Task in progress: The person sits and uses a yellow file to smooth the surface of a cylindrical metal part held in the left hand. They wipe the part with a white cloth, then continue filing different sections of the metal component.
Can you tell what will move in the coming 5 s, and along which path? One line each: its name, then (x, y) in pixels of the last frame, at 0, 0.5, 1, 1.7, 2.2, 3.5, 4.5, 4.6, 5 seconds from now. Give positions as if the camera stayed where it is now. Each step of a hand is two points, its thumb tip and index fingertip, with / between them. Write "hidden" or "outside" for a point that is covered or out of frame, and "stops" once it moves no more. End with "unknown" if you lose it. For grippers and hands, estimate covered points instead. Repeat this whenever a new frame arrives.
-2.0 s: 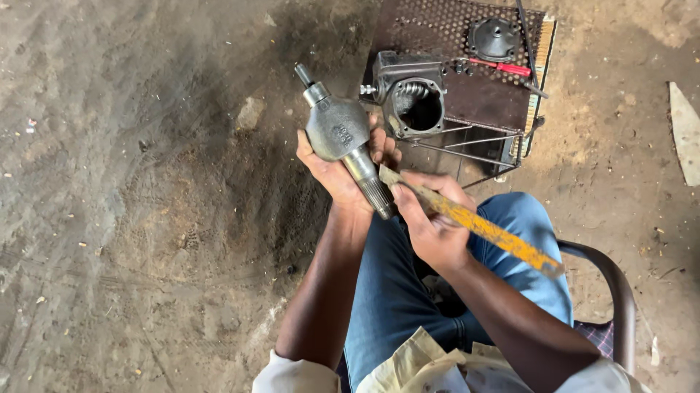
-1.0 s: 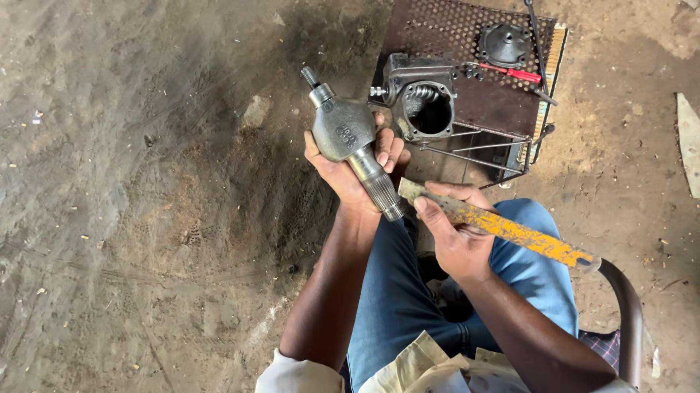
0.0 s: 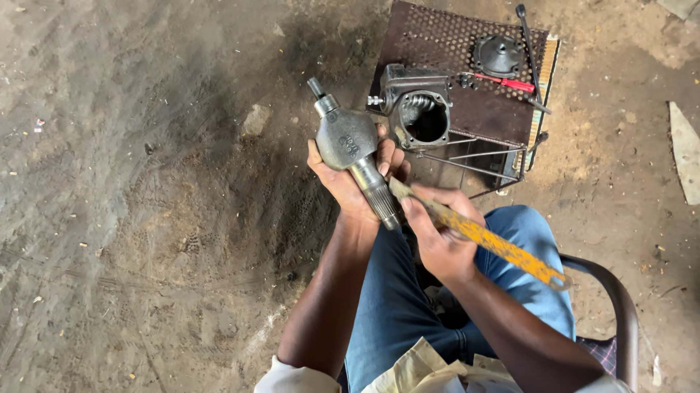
yellow flat file blade: (478, 234) (483, 236) (478, 227) (485, 243) (480, 237) (477, 236) (495, 232) (491, 231) (483, 243)
left hand: (306, 138)/(381, 132) (301, 137)/(379, 132) (307, 134)/(384, 133) (301, 138)/(378, 131) (311, 138)/(388, 133) (302, 140)/(380, 132) (299, 141)/(379, 137) (299, 140)/(379, 137) (295, 147)/(374, 137)
right hand: (408, 198)/(419, 189) (411, 208)/(421, 197) (408, 198)/(418, 187) (412, 214)/(421, 202) (411, 204)/(421, 194) (407, 202)/(418, 191) (422, 212)/(432, 200) (417, 212)/(426, 199) (413, 209)/(421, 199)

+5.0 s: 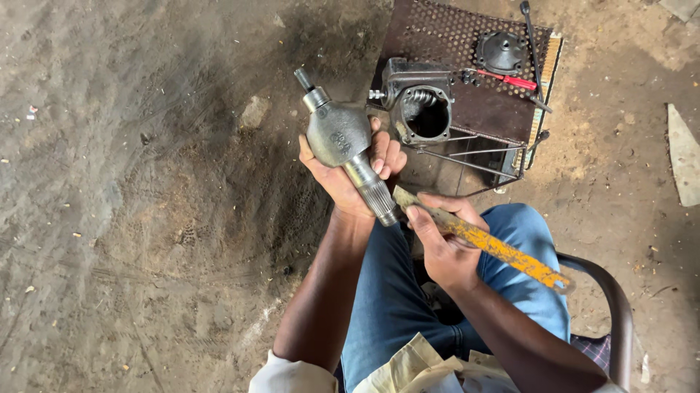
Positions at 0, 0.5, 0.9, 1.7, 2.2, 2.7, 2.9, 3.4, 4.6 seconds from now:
yellow flat file blade: (482, 239) (475, 231) (474, 227) (478, 238) (474, 239) (473, 234) (474, 227) (482, 239) (478, 233)

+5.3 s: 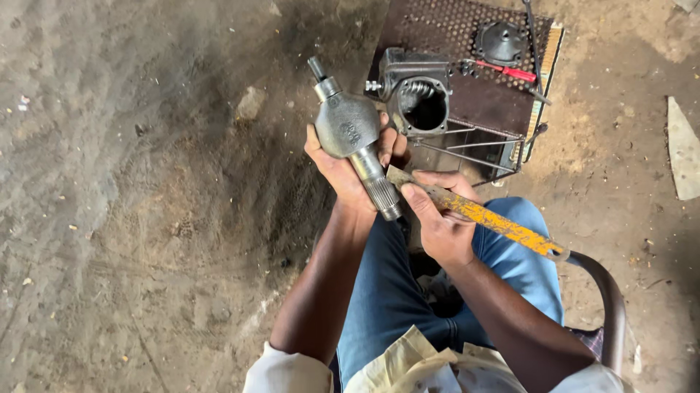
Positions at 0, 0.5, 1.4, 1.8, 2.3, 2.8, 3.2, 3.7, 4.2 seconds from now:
splined steel sector shaft: (353, 135) (353, 138) (363, 136) (366, 139) (356, 138) (380, 128) (384, 130) (374, 132) (368, 132)
yellow flat file blade: (478, 213) (478, 228) (522, 191) (510, 187) (438, 176) (458, 181) (452, 188) (535, 176) (513, 222)
left hand: (303, 128)/(374, 122) (303, 129)/(382, 126) (310, 123)/(390, 121) (313, 125)/(395, 123) (302, 128)/(386, 122) (335, 116)/(414, 126) (348, 116)/(403, 124) (339, 109)/(384, 118) (345, 113)/(380, 119)
right hand: (412, 195)/(424, 186) (411, 196)/(421, 188) (464, 175)/(474, 167) (455, 187)/(452, 184) (413, 206)/(405, 215) (402, 210)/(418, 204) (403, 211)/(427, 201) (507, 175)/(472, 183) (443, 204)/(463, 190)

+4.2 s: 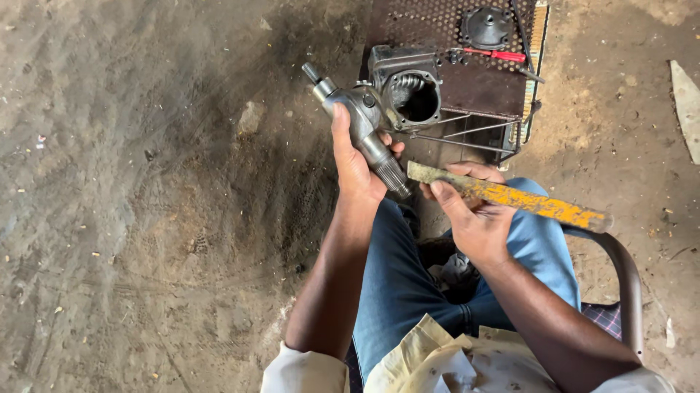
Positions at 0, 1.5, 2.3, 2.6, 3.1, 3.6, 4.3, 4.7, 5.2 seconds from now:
yellow flat file blade: (507, 196) (477, 189) (488, 206) (487, 210) (468, 200) (468, 222) (469, 217) (485, 203) (464, 210)
left hand: (334, 111)/(370, 113) (338, 109)/(370, 111) (334, 107)/(364, 111) (333, 106)/(369, 114) (342, 106)/(368, 109) (339, 106)/(356, 116) (339, 106)/(357, 116) (334, 106)/(350, 112) (345, 105)/(351, 114)
right hand: (438, 187)/(456, 171) (420, 178)/(432, 168) (428, 187)/(439, 178) (427, 192)/(439, 181) (411, 179)/(423, 168) (410, 189)/(421, 180) (411, 185)/(421, 176) (423, 185)/(434, 174) (409, 186)/(420, 177)

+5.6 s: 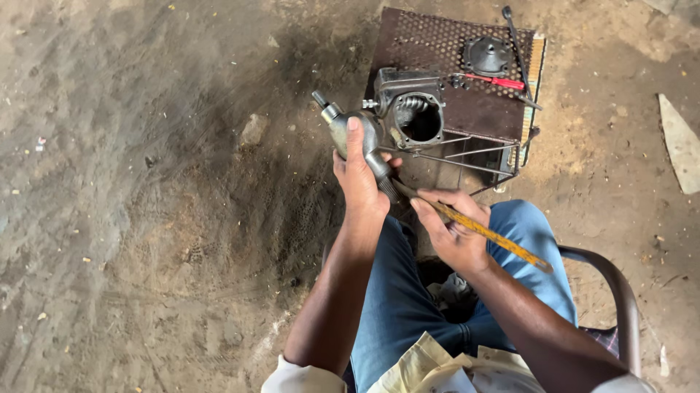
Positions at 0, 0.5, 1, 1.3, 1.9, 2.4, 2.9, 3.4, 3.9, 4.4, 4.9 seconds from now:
yellow flat file blade: (471, 225) (465, 218) (476, 229) (473, 227) (464, 220) (487, 214) (484, 230) (470, 217) (471, 226) (477, 230) (501, 214)
left hand: (353, 122)/(356, 130) (353, 124)/(360, 132) (350, 123)/(350, 133) (355, 124)/(355, 132) (353, 126)/(355, 133) (345, 122)/(359, 130) (352, 124)/(362, 131) (356, 125)/(365, 128) (346, 124)/(363, 128) (345, 125)/(364, 129) (344, 126)/(372, 137)
right hand: (415, 195)/(424, 188) (413, 198)/(423, 189) (421, 203)/(429, 195) (417, 201)/(425, 194) (412, 201)/(419, 190) (427, 196)/(439, 188) (425, 207)/(435, 198) (415, 198)/(424, 191) (414, 201)/(422, 193) (415, 205)/(422, 198) (440, 201)/(456, 191)

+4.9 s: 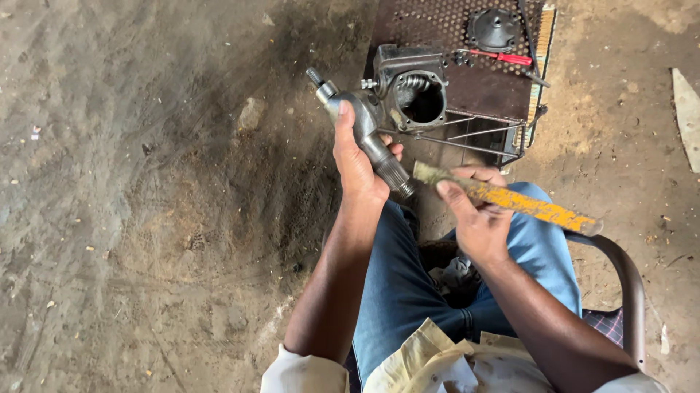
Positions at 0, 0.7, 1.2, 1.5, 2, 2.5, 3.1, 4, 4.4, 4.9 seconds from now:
yellow flat file blade: (506, 200) (489, 204) (481, 200) (505, 201) (485, 207) (487, 209) (482, 193) (481, 203) (508, 207) (494, 202)
right hand: (443, 187)/(460, 176) (425, 186)/(434, 177) (420, 184)/(429, 175) (440, 191)/(454, 180) (425, 191)/(434, 182) (422, 185)/(431, 177) (420, 180)/(429, 170) (419, 186)/(428, 176) (440, 197)/(453, 186) (427, 188)/(437, 180)

